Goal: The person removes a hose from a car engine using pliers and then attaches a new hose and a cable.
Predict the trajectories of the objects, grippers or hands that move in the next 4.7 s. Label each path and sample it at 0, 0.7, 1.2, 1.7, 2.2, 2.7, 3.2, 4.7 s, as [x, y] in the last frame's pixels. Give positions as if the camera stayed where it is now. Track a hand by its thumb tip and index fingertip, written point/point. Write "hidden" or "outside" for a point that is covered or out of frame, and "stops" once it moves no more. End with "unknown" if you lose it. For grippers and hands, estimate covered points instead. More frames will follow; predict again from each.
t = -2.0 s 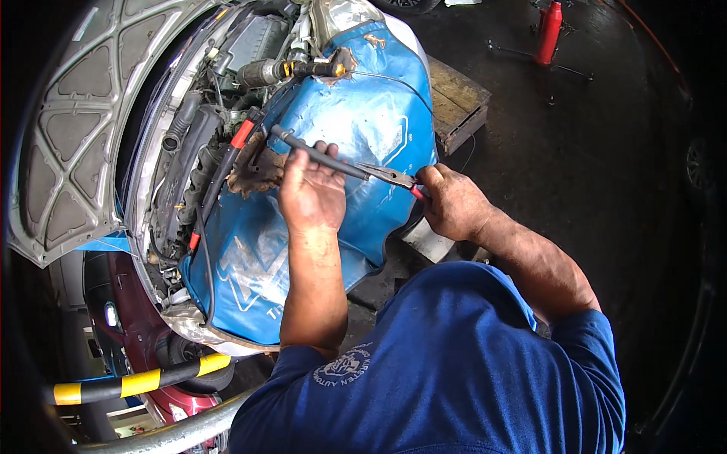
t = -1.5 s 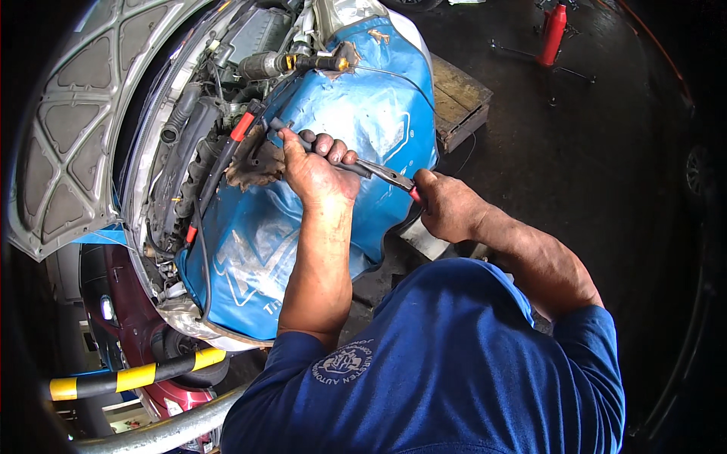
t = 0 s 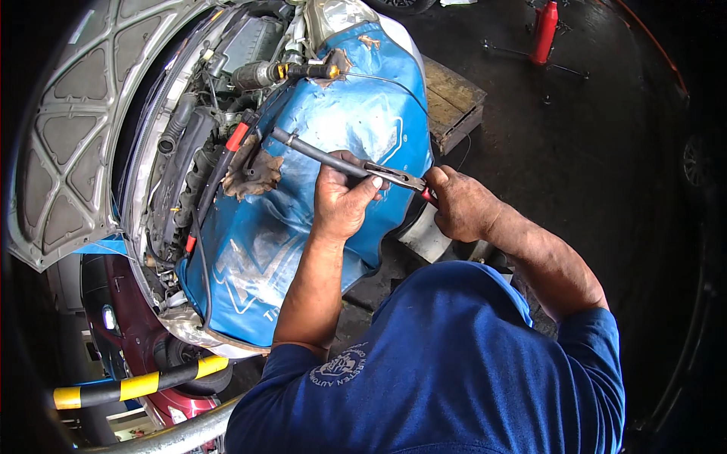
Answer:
short dark gray rubber hose with clamps: [319, 155] [313, 151] [310, 152] [320, 132] [309, 157] [319, 162] [317, 171] [324, 162]
red-handled needle-nose pliers: [417, 185] [412, 186] [407, 183] [408, 182] [400, 198] [402, 199] [403, 202] [411, 221]
left hand: [378, 177]/[359, 157] [368, 176]/[347, 150] [280, 131]/[311, 144] [379, 166]/[331, 119] [371, 177]/[329, 161] [372, 180]/[336, 167] [371, 188]/[333, 175] [364, 209]/[346, 174]
right hand: [439, 199]/[433, 180] [434, 202]/[427, 184] [425, 205]/[422, 180] [420, 218]/[419, 202] [411, 235]/[410, 218] [413, 235]/[412, 220] [417, 234]/[416, 216] [435, 266]/[423, 255]

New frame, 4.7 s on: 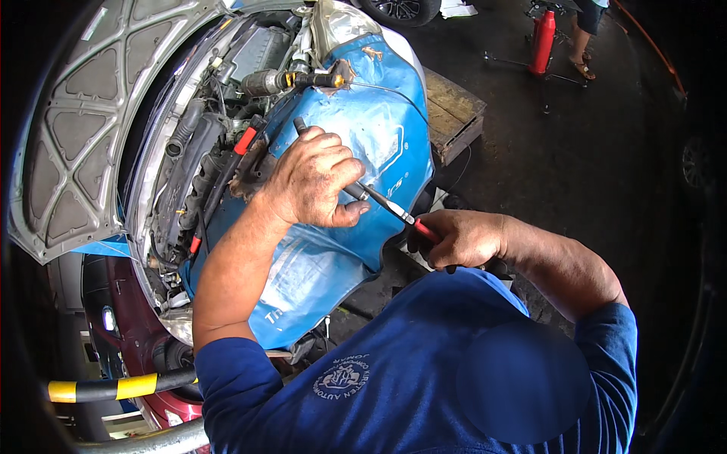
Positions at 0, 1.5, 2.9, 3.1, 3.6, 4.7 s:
short dark gray rubber hose with clamps: [328, 162] [317, 174] [324, 150] [331, 151] [334, 149] [334, 139]
red-handled needle-nose pliers: [410, 220] [405, 203] [410, 191] [415, 185] [414, 192] [412, 183]
left hand: [366, 207]/[349, 175] [339, 169]/[337, 170] [355, 142]/[344, 148] [351, 148]/[348, 151] [359, 147]/[355, 144] [364, 140]/[346, 132]
right hand: [434, 262]/[422, 253] [424, 239]/[419, 231] [432, 228]/[431, 220] [435, 215]/[432, 205] [434, 238]/[433, 230] [431, 224]/[431, 217]

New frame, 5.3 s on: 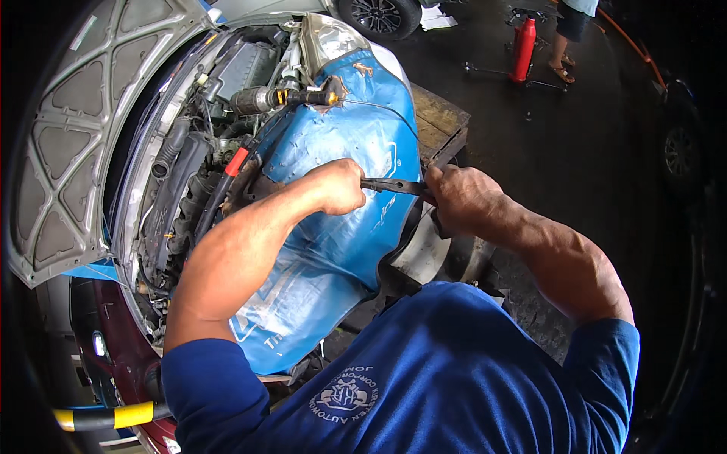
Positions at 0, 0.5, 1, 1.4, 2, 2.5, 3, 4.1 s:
short dark gray rubber hose with clamps: [334, 182] [399, 123] [510, 110] [544, 75] [501, 36] [460, 16] [449, 6] [384, 4]
red-handled needle-nose pliers: [416, 188] [479, 168] [578, 129] [601, 101] [545, 41] [502, 6] outside outside
left hand: [351, 191]/[352, 191] [425, 127]/[419, 126] [519, 127]/[516, 119] [557, 77]/[549, 74] [507, 42]/[506, 36] [465, 13]/[465, 16] [457, 10]/[449, 8] [357, 1]/outside
right hand: [445, 200]/[443, 182] [482, 212]/[469, 205] [575, 155]/[568, 145] [601, 141]/[586, 137] [554, 70]/[549, 70] [514, 26]/[507, 30] [498, 15]/[490, 16] [435, 12]/[428, 13]

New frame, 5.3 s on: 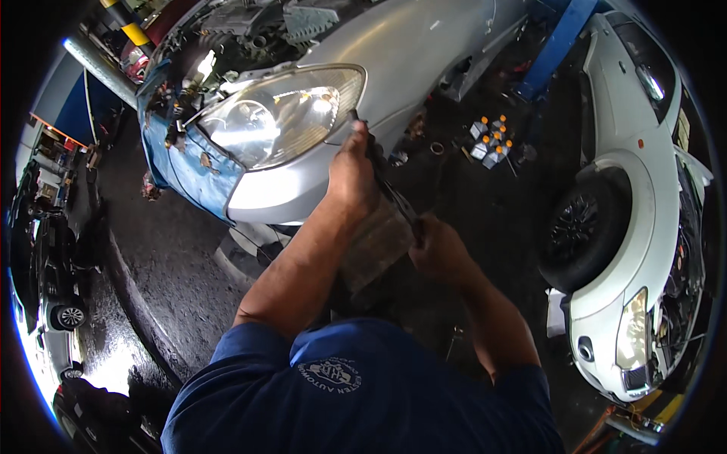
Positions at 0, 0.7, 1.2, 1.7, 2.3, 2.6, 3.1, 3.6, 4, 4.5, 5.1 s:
short dark gray rubber hose with clamps: [374, 155] [375, 94] [259, 41] [269, 58] [306, 45] [321, 6] outside outside outside outside outside
red-handled needle-nose pliers: [410, 216] [402, 165] [347, 68] outside outside outside stops
left hand: [356, 118]/[368, 134] [352, 64]/[370, 79] [240, 37]/[258, 33] [266, 56]/[275, 52] [308, 44]/[312, 45] [317, 3]/[320, 9] outside outside outside outside outside
right hand: [416, 243]/[422, 228] [401, 216]/[397, 198] [369, 108]/[361, 97] outside [401, 0]/outside [335, 1]/outside outside outside outside outside outside

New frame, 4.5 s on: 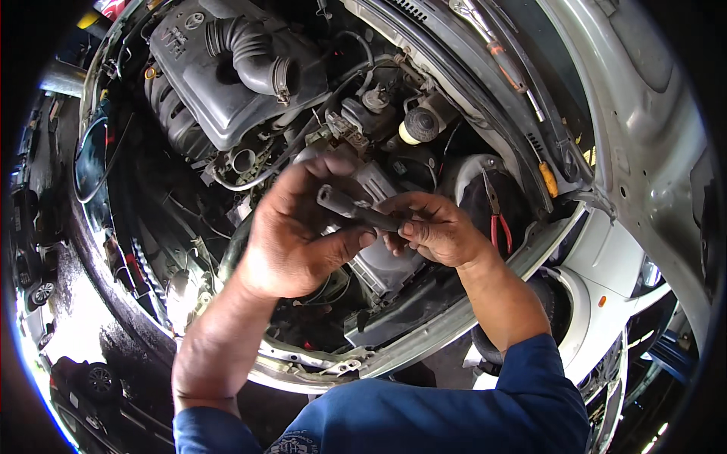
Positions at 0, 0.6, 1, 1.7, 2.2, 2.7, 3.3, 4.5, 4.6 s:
short dark gray rubber hose with clamps: [366, 216] [375, 227] [408, 216] [390, 206] [395, 203] [403, 211] [404, 218] [308, 349] [295, 364]
red-handled needle-nose pliers: [495, 212] [495, 212] [495, 212] [495, 212] [495, 212] [495, 212] [495, 212] [374, 347] [358, 360]
left hand: [368, 236]/[353, 168] [382, 248]/[373, 218] [409, 273]/[403, 223] [400, 238]/[408, 207] [403, 235]/[413, 212] [410, 248]/[421, 230] [402, 233]/[418, 219] [304, 363]/[304, 344] [296, 373]/[291, 361]
right hand: [404, 226]/[382, 207] [404, 192]/[392, 171] [416, 176]/[406, 152] [406, 184]/[395, 156] [407, 185]/[400, 162] [404, 189]/[394, 163] [404, 190]/[395, 161] [421, 330]/[416, 321] [411, 339]/[403, 333]

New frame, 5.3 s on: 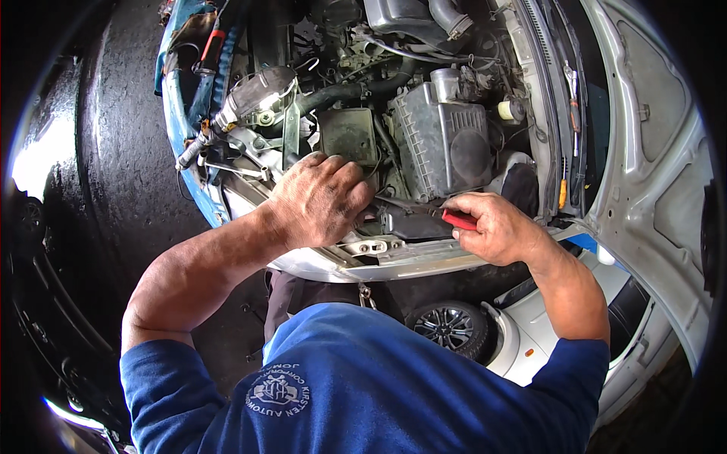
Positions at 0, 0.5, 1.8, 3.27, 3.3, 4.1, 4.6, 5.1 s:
short dark gray rubber hose with clamps: [346, 196] [348, 216] [486, 31] [461, 36] [460, 35] [461, 41] [452, 44] [468, 49]
red-handled needle-nose pliers: [440, 212] [441, 208] [519, 186] stops
left hand: [363, 210]/[361, 187] [374, 221]/[353, 226] [491, 32]/[499, 39] [464, 51]/[459, 58] [463, 51]/[458, 58] [462, 64]/[459, 63] [449, 63]/[453, 64] [474, 38]/[472, 44]
right hand: [461, 234]/[447, 204] [465, 213]/[453, 182] [512, 202]/[525, 187] stops

